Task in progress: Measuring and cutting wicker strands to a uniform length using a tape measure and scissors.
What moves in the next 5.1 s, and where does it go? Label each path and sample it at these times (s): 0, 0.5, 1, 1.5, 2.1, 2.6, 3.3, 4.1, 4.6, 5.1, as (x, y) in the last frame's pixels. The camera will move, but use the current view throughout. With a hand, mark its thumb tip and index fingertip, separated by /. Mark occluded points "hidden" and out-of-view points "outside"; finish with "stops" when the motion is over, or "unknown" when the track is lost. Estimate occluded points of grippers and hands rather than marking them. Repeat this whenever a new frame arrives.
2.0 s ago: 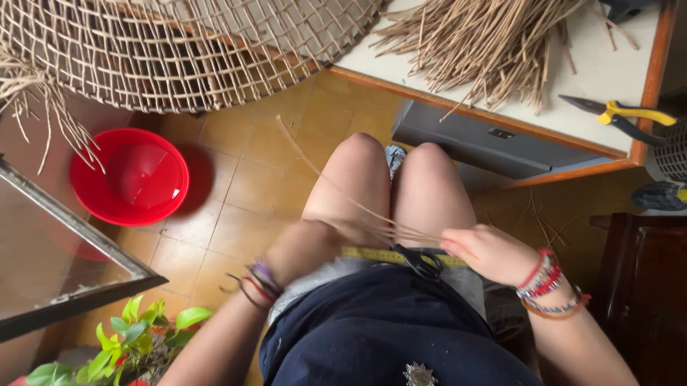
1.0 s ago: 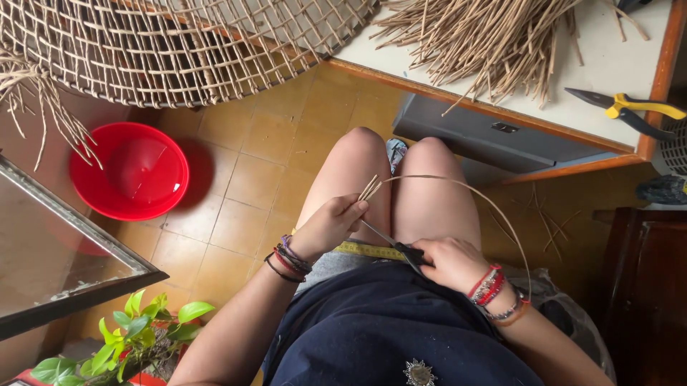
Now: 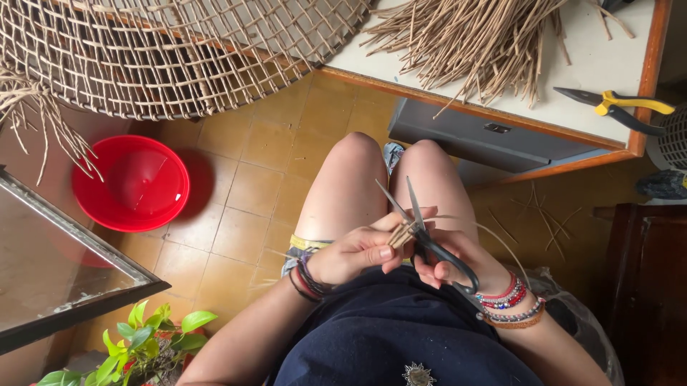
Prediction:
black-handled scissors: (425, 238) (428, 240) (399, 268) (399, 268) (399, 268) (399, 268) (399, 268) (399, 268) (390, 251) (423, 232)
bunch of cut wicker strands: (397, 238) (366, 215) (346, 212) (374, 179) (419, 198) (428, 210) (362, 183) (407, 227) (369, 191) (383, 207)
long wicker strand: (485, 229) (435, 217) (419, 202) (398, 193) (427, 195) (432, 205) (397, 205) (435, 199) (455, 195) (466, 211)
left hand: (396, 251)/(392, 275) (371, 225)/(368, 250) (354, 201)/(352, 227) (382, 175)/(403, 181) (413, 202)/(422, 223) (427, 220)/(428, 243) (311, 119)/(327, 130) (419, 243)/(409, 214) (368, 200)/(367, 217) (380, 214)/(379, 235)
right hand: (423, 271)/(416, 265) (419, 266)/(416, 245) (419, 235)/(420, 221) (396, 215)/(397, 231) (431, 205)/(431, 170) (426, 208)/(417, 188) (418, 218)/(414, 229) (417, 232)/(416, 236) (416, 266)/(401, 243) (419, 267)/(416, 243)

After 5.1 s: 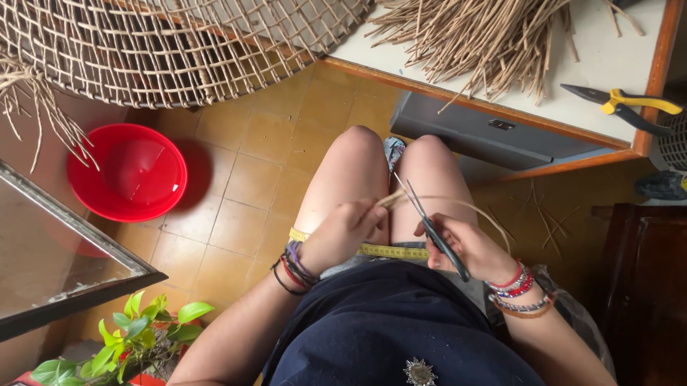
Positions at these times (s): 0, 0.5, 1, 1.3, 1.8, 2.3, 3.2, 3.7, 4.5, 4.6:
black-handled scissors: (429, 228) (429, 224) (436, 225) (404, 249) (408, 234) stops
yellow tape measure: (384, 252) (384, 252) (384, 252) (384, 252) (384, 252) (384, 252) (384, 252) (384, 252) (382, 244) (377, 236)
bunch of cut wicker strands: (389, 202) (398, 214) (387, 209) (369, 182) (430, 139) (544, 83) outside hidden hidden hidden
long wicker strand: (472, 208) (490, 207) (448, 211) (440, 193) (461, 165) (548, 109) (452, 173) (416, 197) (404, 201) (402, 204)
left hand: (384, 209)/(382, 230) (394, 221)/(392, 245) (387, 228)/(386, 256) (385, 193)/(385, 220) (431, 148)/(446, 165) (457, 175)/(462, 163) (475, 119)/(479, 123) (374, 232)/(373, 216) (403, 248)/(394, 239) (388, 245)/(377, 237)
right hand: (421, 263)/(419, 238) (419, 255)/(418, 244) (424, 256)/(417, 249) (420, 264)/(413, 241) (451, 191)/(443, 180) (499, 118)/(486, 133) (454, 160)/(454, 161) (446, 219)/(438, 224) (436, 231)/(432, 232) (458, 232)/(455, 230)

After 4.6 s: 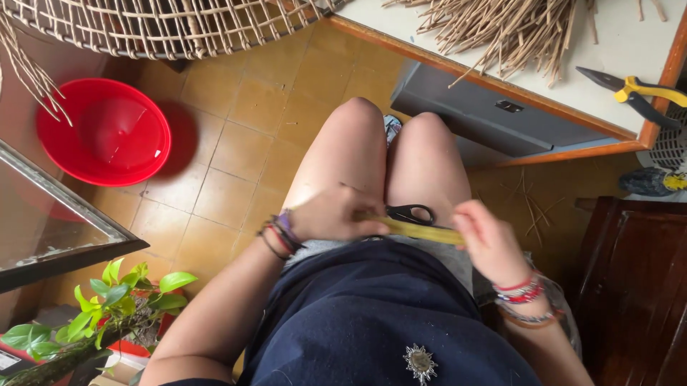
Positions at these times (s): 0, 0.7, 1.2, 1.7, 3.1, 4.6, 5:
yellow tape measure: (408, 228) (369, 212) (376, 205) (382, 192) (402, 221) (377, 236) (377, 236)
long wicker strand: (402, 187) (379, 210) (386, 198) (382, 190) (376, 220) (244, 236) (426, 181)
left hand: (389, 230)/(377, 221) (356, 211)/(354, 195) (378, 193)/(378, 187) (323, 151)/(325, 152) (371, 218)/(359, 227) (399, 226)/(392, 227) (384, 195)/(384, 198)
right hand: (458, 219)/(454, 217) (427, 226)/(418, 235) (420, 215)/(414, 218) (444, 223)/(434, 226) (448, 234)/(437, 229) (413, 230)/(409, 220) (462, 193)/(460, 180)

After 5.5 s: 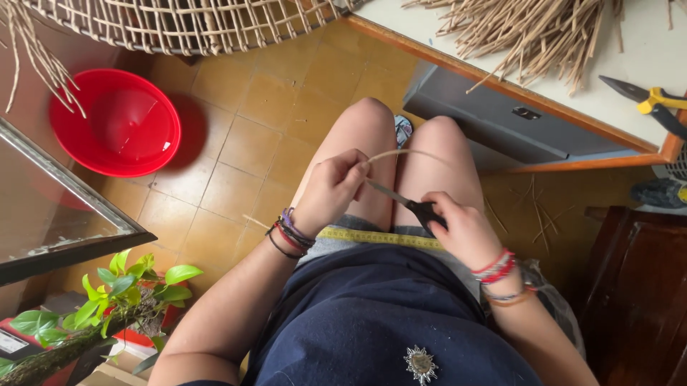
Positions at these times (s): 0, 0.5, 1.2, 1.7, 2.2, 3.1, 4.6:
black-handled scissors: (414, 207) (431, 218) (429, 222) (407, 224) (407, 224) (407, 224) (413, 214)
long wicker strand: (413, 152) (513, 192) (496, 209) (440, 183) (462, 159) (417, 180) (448, 170)
bunch of cut wicker strands: hidden hidden (349, 250) (344, 211) (421, 176) (379, 157) (362, 173)
left hand: (367, 165)/(373, 178) (414, 196)/(416, 215) (399, 220)/(389, 239) (371, 192)/(363, 215) (431, 173)/(436, 167) (335, 120)/(342, 122) (369, 173)/(370, 192)
right hand: (428, 227)/(424, 201) (416, 252)/(417, 228) (414, 257)/(413, 239) (435, 217)/(431, 207) (446, 184)/(429, 198) (472, 216)/(467, 226) (423, 235)/(416, 209)

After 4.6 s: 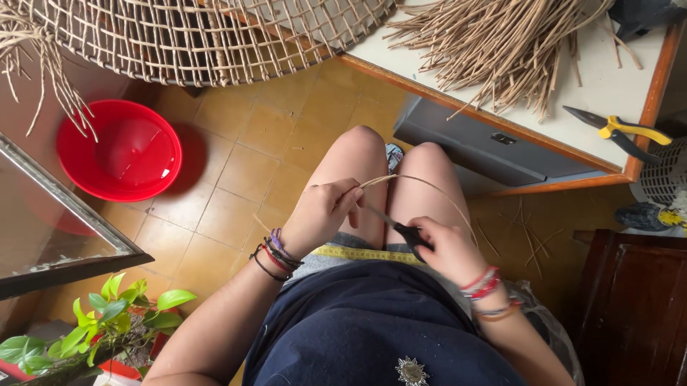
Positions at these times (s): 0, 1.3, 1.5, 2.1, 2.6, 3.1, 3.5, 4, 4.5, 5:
black-handled scissors: (403, 231) (428, 246) (394, 241) (402, 248) (402, 248) (402, 248) (402, 248) (402, 248) (403, 235) (431, 225)
long wicker strand: (432, 187) (423, 203) (417, 196) (451, 165) (436, 164) (397, 193) (409, 220) (427, 190) (442, 182) (464, 207)
bunch of cut wicker strands: (354, 191) (375, 203) (344, 207) (395, 157) (426, 179) (347, 157) (359, 210) (381, 198) (373, 185) (387, 214)
left hand: (360, 191)/(362, 208) (370, 215)/(375, 233) (358, 198)/(367, 215) (394, 169)/(413, 172) (425, 183)/(444, 183) (289, 111)/(301, 109) (326, 201)/(305, 213) (387, 208)/(382, 205) (369, 192)/(363, 199) (387, 224)/(383, 224)
right hand: (413, 252)/(406, 228) (420, 277)/(416, 252) (414, 262)/(407, 239) (437, 195)/(421, 201) (413, 194)/(402, 222) (432, 223)/(429, 237) (447, 231)/(442, 235) (454, 203)/(457, 191) (412, 256)/(403, 232) (418, 258)/(408, 238)

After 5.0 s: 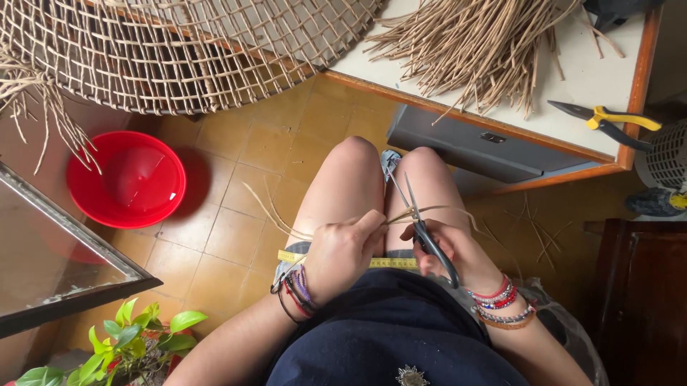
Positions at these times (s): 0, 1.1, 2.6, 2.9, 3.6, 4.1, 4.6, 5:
black-handled scissors: (422, 231) (404, 262) (404, 262) (404, 262) (395, 253) (430, 234) (431, 241) (396, 249)
long wicker strand: (456, 210) (427, 205) (403, 216) (417, 213) (451, 205) (474, 235) (473, 233) (416, 195)
bunch of cut wicker strands: (381, 223) (377, 210) (365, 200) (331, 244) (371, 193) (397, 222) (406, 256) (368, 194)
left hand: (381, 233)/(378, 233) (376, 221)/(382, 240) (307, 182)/(301, 179) (424, 258)/(419, 217) (365, 199)/(364, 214) (394, 224)/(387, 244) (398, 259)/(395, 279) (365, 204)/(372, 219)
right hand: (415, 264)/(405, 244) (454, 212)/(442, 206) (447, 236)/(436, 229) (419, 241)/(414, 242) (410, 264)/(399, 244) (425, 266)/(411, 242) (427, 275)/(420, 265) (416, 267)/(408, 247)

